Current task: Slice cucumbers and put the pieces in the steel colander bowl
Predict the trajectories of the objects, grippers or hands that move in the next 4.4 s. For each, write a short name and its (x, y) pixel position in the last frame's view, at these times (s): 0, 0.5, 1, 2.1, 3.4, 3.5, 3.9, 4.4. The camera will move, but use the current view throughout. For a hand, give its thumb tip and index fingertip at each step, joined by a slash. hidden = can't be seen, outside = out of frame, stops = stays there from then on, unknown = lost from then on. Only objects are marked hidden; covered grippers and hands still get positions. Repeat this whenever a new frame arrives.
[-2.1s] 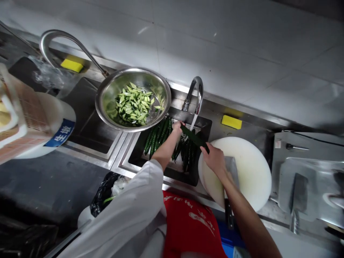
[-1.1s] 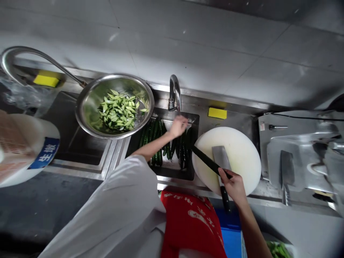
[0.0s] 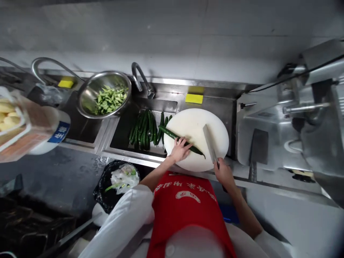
steel cleaver with black handle: (210, 145) (203, 152) (218, 149) (213, 145) (204, 158) (206, 157) (201, 157) (196, 153)
long green cucumber: (182, 141) (179, 137) (180, 138) (182, 139) (181, 139) (182, 139) (178, 136) (176, 135)
left hand: (190, 149)/(193, 145) (196, 150)/(198, 149) (196, 147)/(197, 145) (118, 161)/(120, 160) (193, 148)/(194, 146) (192, 147)/(193, 145) (192, 147)/(193, 146) (186, 143)/(188, 142)
right hand: (215, 161)/(215, 160) (210, 173)/(209, 173) (221, 167)/(222, 169) (216, 157)/(221, 156) (211, 175)/(213, 174) (212, 176)/(214, 176) (207, 177)/(208, 174) (204, 173)/(205, 172)

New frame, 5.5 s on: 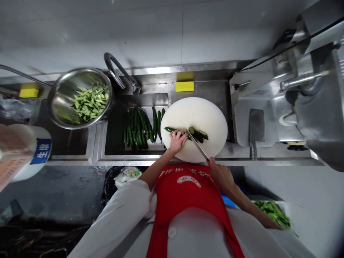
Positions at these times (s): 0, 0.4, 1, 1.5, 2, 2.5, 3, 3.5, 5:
steel cleaver with black handle: (198, 146) (196, 144) (189, 141) (186, 141) (185, 138) (179, 136) (178, 134) (176, 135) (185, 145)
long green cucumber: (176, 132) (175, 131) (174, 130) (172, 130) (172, 129) (170, 128) (170, 128) (168, 128) hidden
left hand: (186, 138)/(187, 135) (185, 137)/(186, 134) (180, 135)/(181, 133) (175, 132)/(178, 130) (169, 130)/(171, 129) (170, 130)/(172, 129) (166, 129)/(168, 128) (168, 130)/(169, 129) (175, 140)/(172, 139)
right hand: (210, 166)/(210, 162) (206, 161)/(207, 160) (199, 159)/(200, 157) (194, 160)/(197, 157) (193, 152)/(196, 152) (190, 154)/(190, 148) (188, 150)/(189, 148) (186, 149)/(186, 145) (195, 158)/(197, 157)

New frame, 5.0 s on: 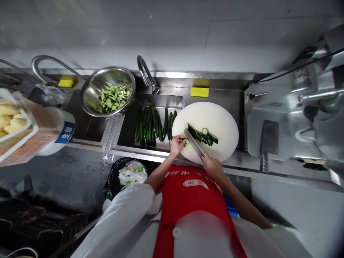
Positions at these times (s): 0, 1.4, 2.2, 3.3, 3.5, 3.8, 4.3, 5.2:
steel cleaver with black handle: (195, 145) (192, 150) (192, 150) (193, 151) (191, 150) (195, 152) (200, 149) (197, 149)
short cucumber segment: (190, 129) (190, 129) (190, 129) (190, 129) (190, 129) (190, 129) (182, 132) (188, 141)
left hand: (185, 139)/(182, 138) (185, 144)/(187, 142) (184, 144)/(187, 143) (182, 145)/(186, 144) (182, 146)/(186, 145) (180, 130)/(183, 128) (184, 134)/(181, 130) (188, 141)/(190, 141)
right hand: (203, 158)/(205, 159) (196, 166)/(201, 164) (199, 165)/(202, 164) (202, 165)/(204, 166) (200, 163)/(202, 165) (206, 167)/(209, 168) (208, 163)/(210, 164) (207, 165)/(208, 163)

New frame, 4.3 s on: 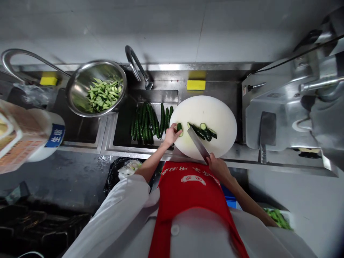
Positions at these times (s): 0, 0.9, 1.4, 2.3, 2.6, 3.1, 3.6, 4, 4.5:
steel cleaver with black handle: (199, 145) (196, 145) (194, 144) (191, 142) stops
short cucumber segment: (180, 129) (187, 138) stops
left hand: (183, 131)/(179, 126) (186, 138)/(188, 138) (186, 139)/(188, 138) (184, 139)/(187, 139) (184, 140)/(187, 139) (183, 141)/(187, 139) stops
right hand: (208, 158)/(210, 159) (207, 161)/(208, 158) (203, 157)/(205, 156) (200, 156)/(203, 156) stops

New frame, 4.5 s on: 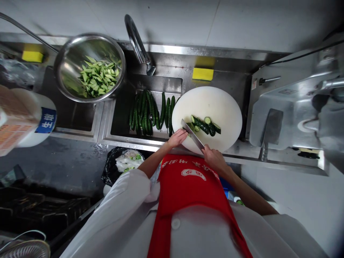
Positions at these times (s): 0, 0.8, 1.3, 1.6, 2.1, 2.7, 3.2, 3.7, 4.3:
short cucumber segment: hidden (196, 120) (182, 111) (189, 135) (189, 137) (189, 136) stops
left hand: (186, 137)/(189, 135) (187, 112)/(189, 109) (184, 115)/(179, 117) (190, 134)/(186, 141) (190, 137)/(191, 137) (188, 137)/(190, 137) (187, 138)/(190, 138) stops
right hand: (203, 151)/(205, 151) (209, 158)/(211, 158) (206, 153)/(207, 154) (205, 154)/(206, 153) (205, 157)/(206, 156) (202, 155)/(203, 154) (201, 155)/(202, 153) (199, 154)/(201, 155) (198, 153)/(200, 154)

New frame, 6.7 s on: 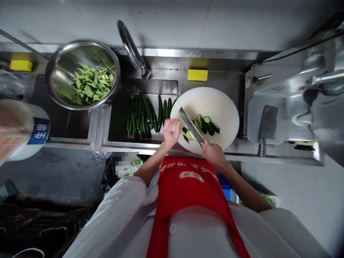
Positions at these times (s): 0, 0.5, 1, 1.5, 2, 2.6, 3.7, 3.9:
steel cleaver with black handle: (192, 128) (188, 142) (194, 140) (201, 136) (197, 140) (195, 139) stops
short cucumber segment: hidden (201, 120) (202, 117) (177, 122) (188, 135) stops
left hand: (180, 124)/(181, 121) (200, 127)/(202, 122) (208, 125)/(203, 119) (181, 120)/(176, 120) (187, 133)/(186, 132) (188, 135)/(190, 134) (186, 137)/(188, 135) (185, 137)/(189, 135)
right hand: (202, 144)/(204, 145) (200, 154)/(201, 153) (204, 153)/(205, 152) (209, 151)/(210, 152) (208, 154)/(208, 152) (208, 156)/(206, 155) (204, 154)/(204, 153) (203, 154)/(204, 153)

